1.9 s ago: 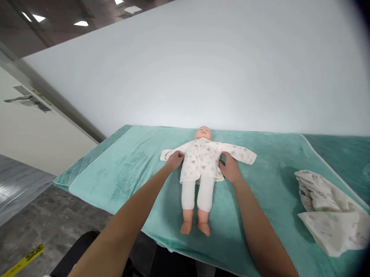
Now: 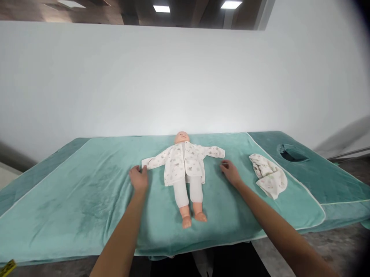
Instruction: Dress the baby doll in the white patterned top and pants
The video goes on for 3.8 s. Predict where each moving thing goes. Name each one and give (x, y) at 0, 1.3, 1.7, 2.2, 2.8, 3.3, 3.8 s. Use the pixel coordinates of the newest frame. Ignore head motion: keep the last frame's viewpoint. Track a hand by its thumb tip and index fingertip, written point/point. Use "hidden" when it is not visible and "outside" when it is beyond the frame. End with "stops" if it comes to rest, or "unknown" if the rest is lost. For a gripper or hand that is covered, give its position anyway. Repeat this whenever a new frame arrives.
white patterned baby pants: (269, 176) (269, 176) (269, 176) (239, 183) (166, 200) (164, 206) (156, 192)
left hand: (147, 165)/(143, 165) (142, 167)/(145, 165) (141, 175)/(141, 170) (142, 174)/(139, 169) (153, 168)/(174, 168) (163, 183)/(173, 169) (143, 155)/(145, 160)

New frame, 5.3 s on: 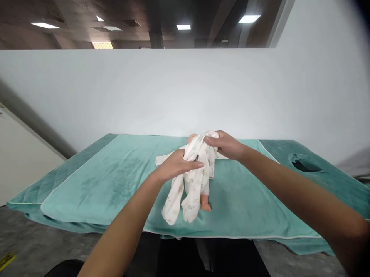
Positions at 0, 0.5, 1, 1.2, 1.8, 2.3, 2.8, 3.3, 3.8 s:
white patterned baby pants: (194, 173) (195, 178) (195, 174) (192, 175) (193, 177) (186, 188) (192, 191) (202, 203) (208, 211)
left hand: (202, 164)/(197, 164) (202, 162)/(202, 157) (200, 170)/(201, 158) (191, 153)/(190, 147) (197, 167)/(197, 154) (192, 164)/(191, 155) (193, 180)/(194, 168) (209, 197)/(209, 187) (208, 206)/(207, 204)
right hand: (204, 139)/(198, 148) (199, 135)/(191, 141) (200, 148)/(194, 154) (194, 160)/(190, 164) (205, 158)/(200, 160) (188, 199)/(188, 205) (197, 178)/(196, 186) (205, 194)/(200, 190) (210, 205)/(209, 205)

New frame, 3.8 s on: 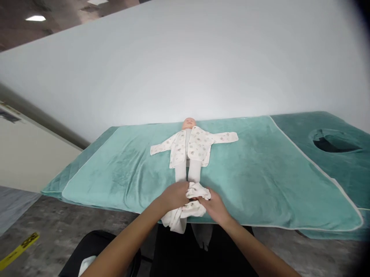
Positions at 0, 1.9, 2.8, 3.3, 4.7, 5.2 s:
white patterned baby pants: (188, 205) (199, 199) (207, 200) (194, 195) (179, 181) (176, 189)
right hand: (197, 196)/(198, 195) (210, 177)/(210, 173) (213, 173)/(210, 172) (210, 177)/(210, 173) (184, 148)/(184, 156) (176, 178)/(178, 174)

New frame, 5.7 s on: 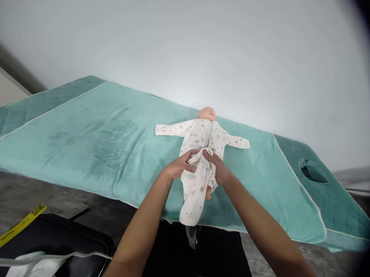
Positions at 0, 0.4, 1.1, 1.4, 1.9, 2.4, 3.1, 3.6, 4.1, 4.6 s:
white patterned baby pants: (197, 183) (193, 184) (196, 176) (195, 175) (196, 177) (196, 177) (195, 184) (196, 182) (191, 179) (196, 177)
left hand: (197, 172)/(201, 153) (189, 160)/(188, 152) (191, 166)/(190, 154) (182, 163)/(183, 152) (187, 163)/(186, 155) (192, 166)/(188, 157) (196, 171)/(196, 163) (186, 162)/(183, 157) (189, 164)/(189, 156) (189, 166)/(190, 154)
right hand: (204, 152)/(198, 155) (196, 183)/(190, 172) (197, 159)/(194, 156) (199, 162)/(195, 156) (199, 165)/(194, 162) (200, 173)/(193, 163) (193, 160)/(188, 162) (188, 169)/(185, 168) (190, 173)/(184, 166) (192, 163)/(186, 162)

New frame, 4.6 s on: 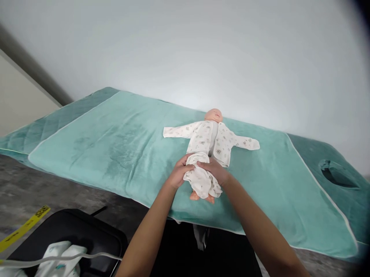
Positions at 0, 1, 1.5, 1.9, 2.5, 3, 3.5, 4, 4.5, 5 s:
white patterned baby pants: (202, 177) (203, 177) (200, 177) (202, 181) (197, 197) (192, 197) (201, 180) (199, 179) (205, 182) (205, 182)
left hand: (195, 166)/(196, 155) (197, 164)/(195, 157) (203, 183)/(195, 157) (204, 184)/(199, 166) (197, 206)/(192, 193) (200, 199)/(197, 191) (195, 177)/(197, 168) (194, 184)/(194, 165) (209, 144)/(207, 145) (185, 143)/(184, 146)
right hand: (198, 164)/(192, 162) (207, 163)/(206, 169) (196, 176)/(197, 175) (200, 180)/(197, 178) (203, 193)/(203, 189) (203, 191)/(203, 186) (208, 189)/(206, 181) (212, 180)/(210, 174) (220, 149)/(221, 148) (250, 165)/(250, 165)

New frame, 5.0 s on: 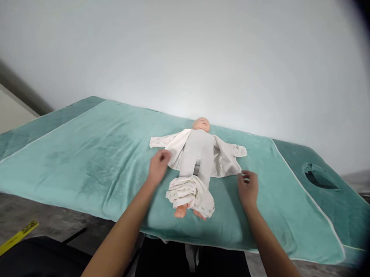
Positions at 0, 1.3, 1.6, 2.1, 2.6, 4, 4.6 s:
white patterned baby pants: (190, 195) (195, 192) (196, 191) (197, 193) (196, 190) (193, 181) (195, 180)
left hand: (170, 156)/(170, 159) (196, 168)/(189, 172) (190, 172)/(188, 172) (184, 179)/(185, 170) (191, 172)/(191, 168) (187, 152)/(186, 150) (191, 154)/(188, 156)
right hand: (236, 175)/(236, 175) (214, 179)/(208, 168) (216, 176)/(212, 165) (212, 184)/(212, 177) (215, 181)/(212, 167) (214, 155)/(213, 156) (210, 143)/(210, 146)

